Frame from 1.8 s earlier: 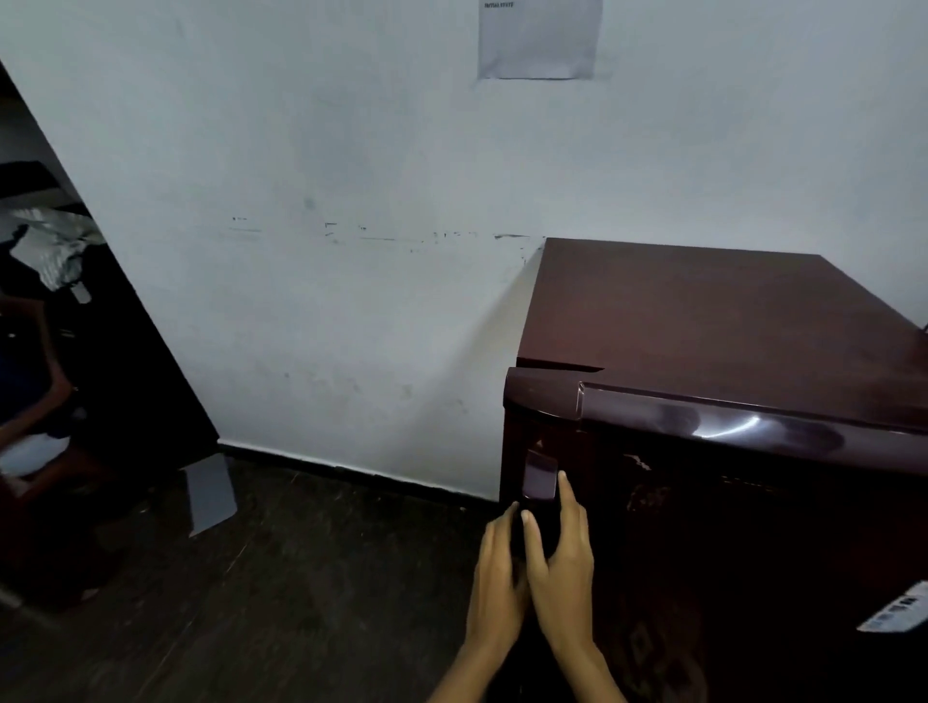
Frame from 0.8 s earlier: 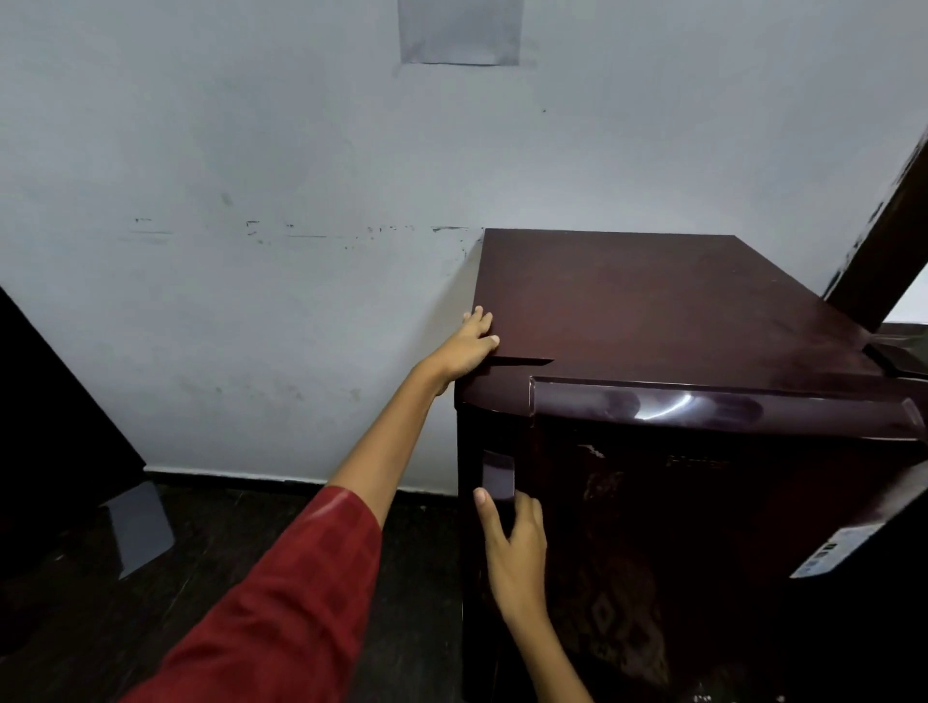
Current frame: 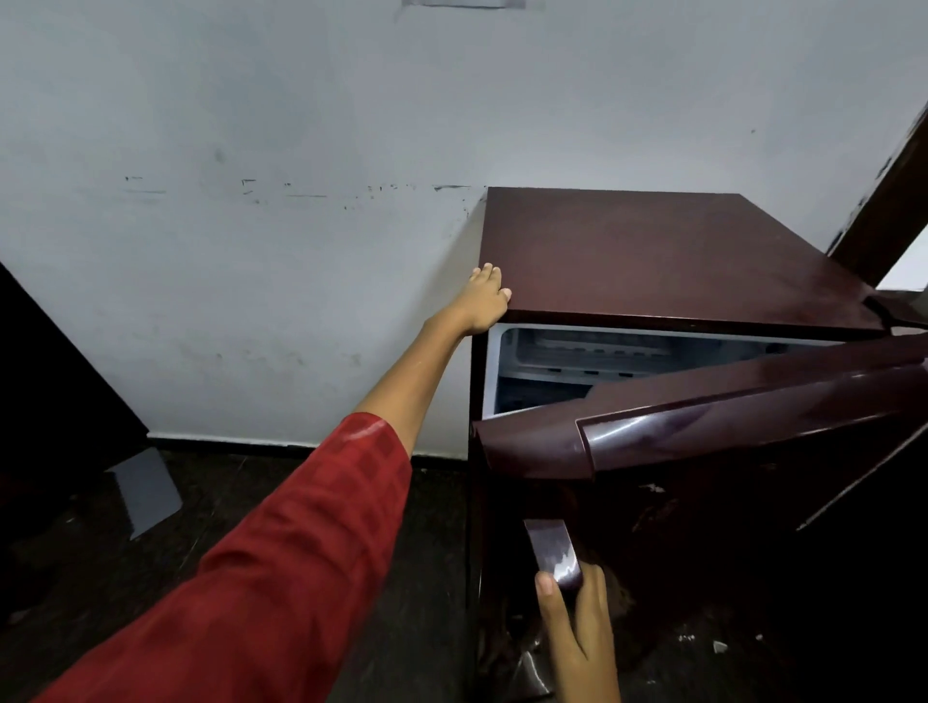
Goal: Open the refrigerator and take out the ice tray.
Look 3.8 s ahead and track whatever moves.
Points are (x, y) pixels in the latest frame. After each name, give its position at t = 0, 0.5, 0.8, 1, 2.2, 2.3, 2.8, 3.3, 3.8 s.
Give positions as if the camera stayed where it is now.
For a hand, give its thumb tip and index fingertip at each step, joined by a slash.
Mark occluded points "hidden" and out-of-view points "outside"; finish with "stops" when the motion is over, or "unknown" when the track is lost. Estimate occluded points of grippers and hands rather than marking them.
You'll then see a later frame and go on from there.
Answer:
white plastic ice tray: (597, 348) (597, 348) (597, 348) (597, 348) hidden hidden hidden hidden (621, 371)

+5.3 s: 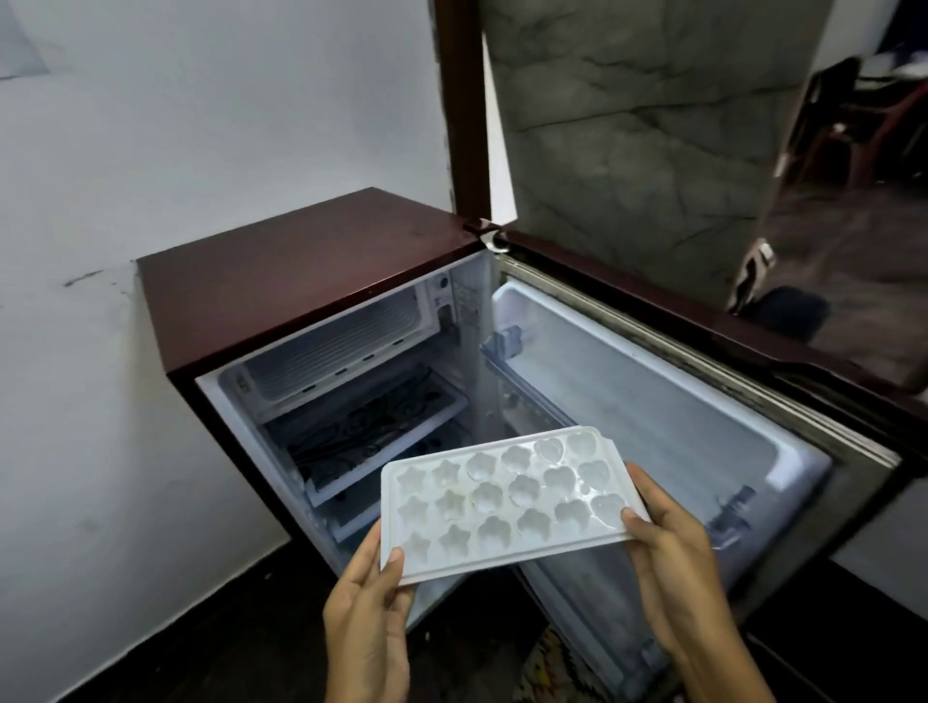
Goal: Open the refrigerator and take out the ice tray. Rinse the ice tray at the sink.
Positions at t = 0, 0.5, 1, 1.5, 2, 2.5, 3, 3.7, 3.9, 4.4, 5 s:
white plastic ice tray: (510, 502) outside hidden hidden hidden hidden hidden hidden hidden hidden hidden
left hand: (411, 558)/(396, 519) outside/(666, 662) outside unknown
right hand: (622, 526)/(616, 470) outside unknown

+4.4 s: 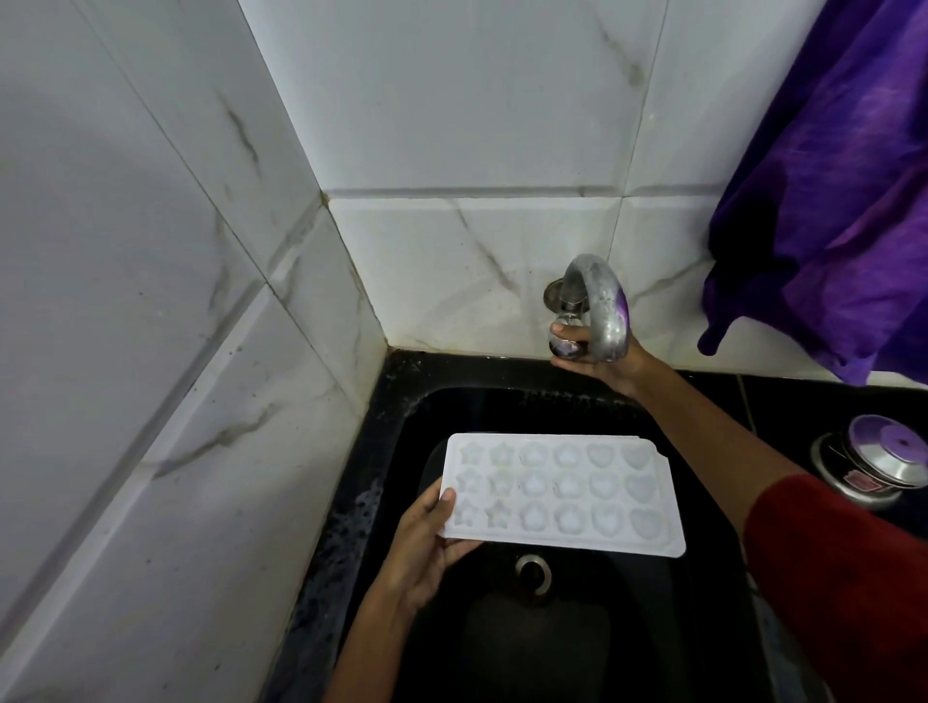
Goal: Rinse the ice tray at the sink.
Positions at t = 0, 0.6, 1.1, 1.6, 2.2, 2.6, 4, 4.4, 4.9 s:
white plastic ice tray: (557, 491) (566, 511) (552, 524) (553, 531) (550, 542) (563, 526) (556, 497) (556, 494) (544, 470)
left hand: (455, 492)/(467, 476) (459, 503)/(470, 485) (468, 521)/(475, 507) (468, 534)/(474, 521) (464, 543)/(471, 528) (475, 529)/(482, 515) (466, 507)/(477, 494) (464, 503)/(474, 490) (461, 481)/(467, 464)
right hand: (557, 332)/(553, 325) (569, 329)/(561, 329) (609, 404)/(627, 403) (546, 354)/(564, 342) (551, 328)/(554, 328) (552, 328)/(554, 332) (553, 329)/(552, 334) (556, 328)/(549, 335) (570, 528)/(584, 485)

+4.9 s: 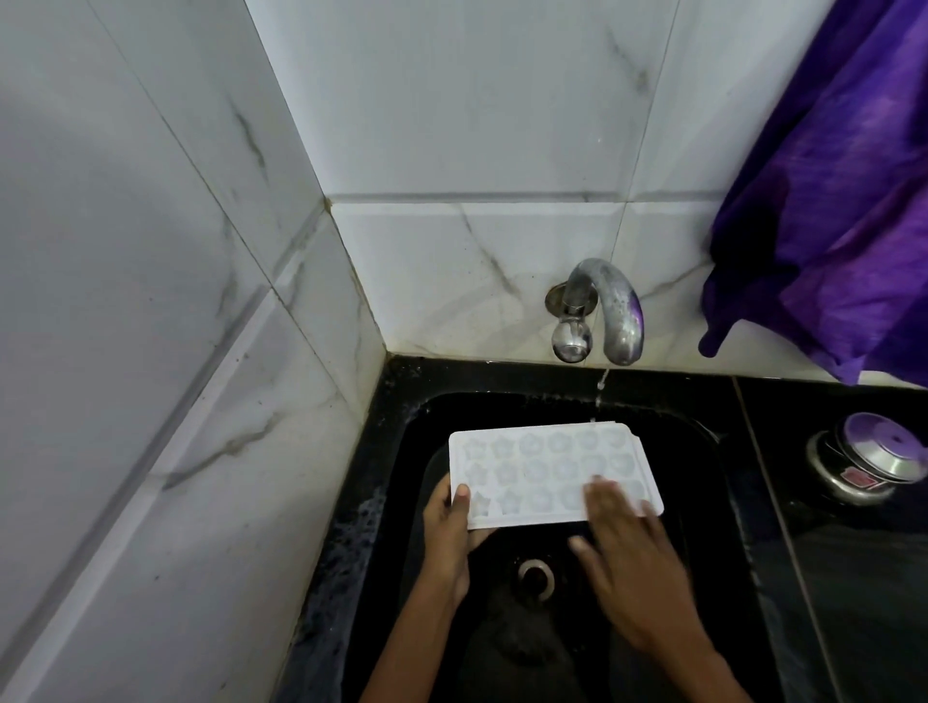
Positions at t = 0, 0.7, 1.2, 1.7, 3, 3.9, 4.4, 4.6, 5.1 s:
white plastic ice tray: (551, 474) (587, 466) (568, 452) (577, 472) (591, 471) (575, 467) (578, 459) (573, 474) (571, 477)
left hand: (468, 486)/(473, 470) (495, 480)/(496, 461) (481, 466)/(480, 447) (492, 482)/(492, 459) (504, 473)/(512, 454) (486, 471)/(496, 453) (493, 484)/(505, 470) (486, 481)/(497, 470) (478, 463)/(487, 450)
right hand: (580, 531)/(591, 488) (560, 485)/(577, 431) (553, 501)/(563, 440) (508, 520)/(505, 461) (509, 480)/(511, 426) (522, 489)/(527, 431) (639, 422)/(648, 427) (655, 413)/(650, 440) (564, 334)/(557, 333)

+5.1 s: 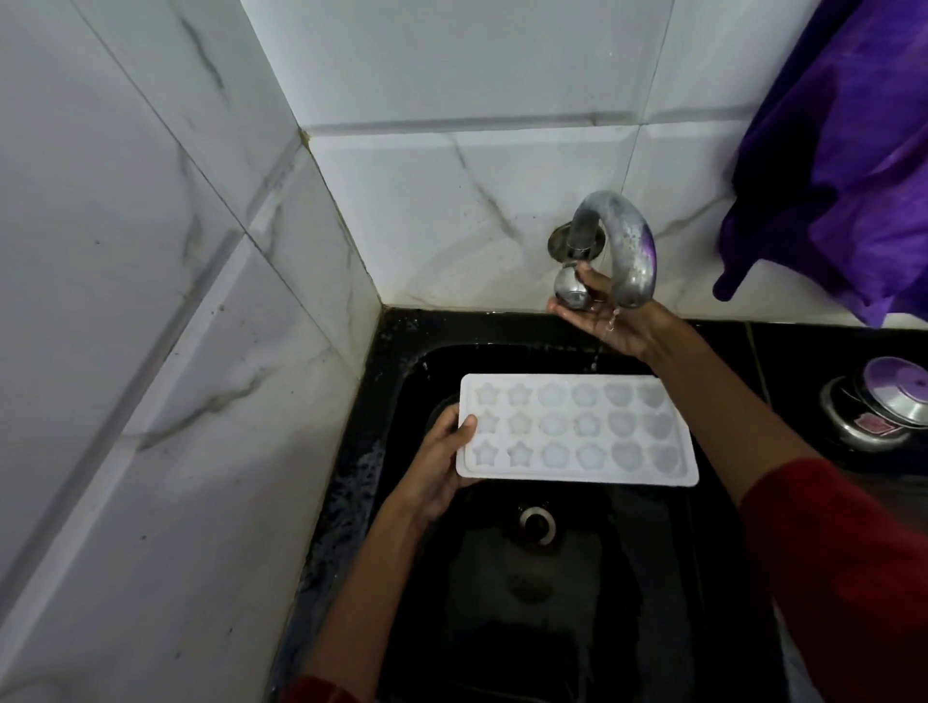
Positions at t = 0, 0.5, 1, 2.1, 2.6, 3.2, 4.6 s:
white plastic ice tray: (573, 428) (568, 410) (573, 408) (594, 408) (596, 397) (600, 394) (553, 437)
left hand: (477, 416)/(486, 403) (472, 406)/(483, 394) (476, 404)/(486, 393) (507, 398)/(515, 392) (506, 388)/(512, 382) (508, 382)/(514, 381) (483, 410)/(491, 421)
right hand: (566, 278)/(560, 277) (574, 271)/(565, 273) (575, 290)/(581, 292) (590, 399)/(627, 355) (554, 422)/(573, 362) (542, 425)/(544, 364) (588, 493)/(594, 440)

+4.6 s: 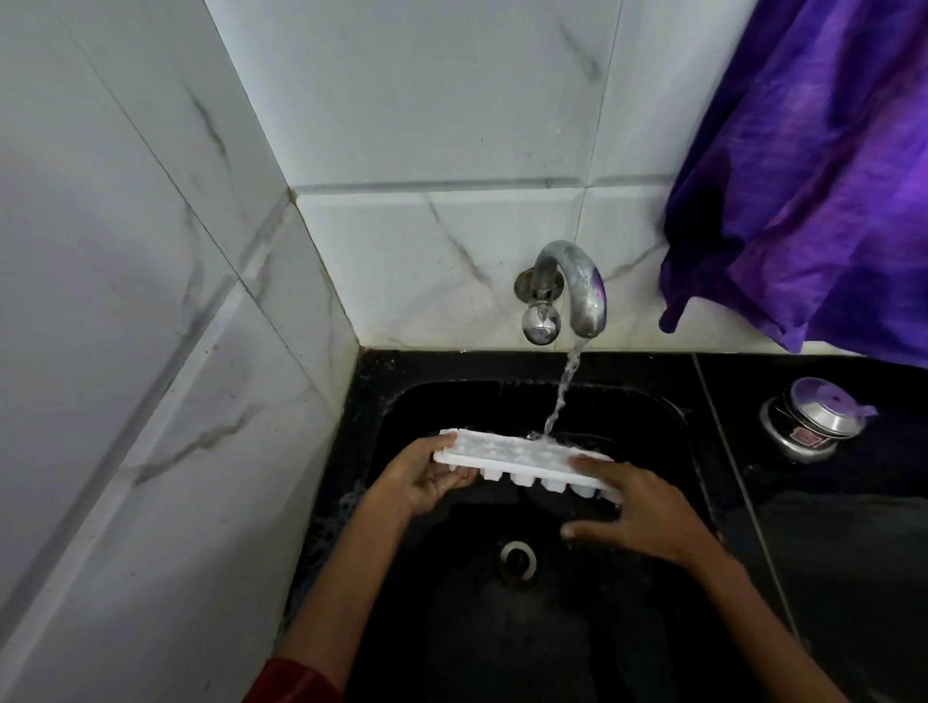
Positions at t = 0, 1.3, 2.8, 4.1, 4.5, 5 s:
white plastic ice tray: (529, 462) (555, 440) (553, 432) (545, 443) (542, 449) (548, 450)
left hand: (463, 440)/(471, 451) (463, 400)/(501, 416) (464, 392)/(500, 409) (464, 405)/(492, 423) (457, 411)/(491, 424) (464, 441)/(485, 442)
right hand: (565, 511)/(567, 463) (560, 389)/(578, 371) (583, 477)/(592, 428) (486, 485)/(496, 430) (620, 494)/(610, 421) (619, 468)/(603, 436)

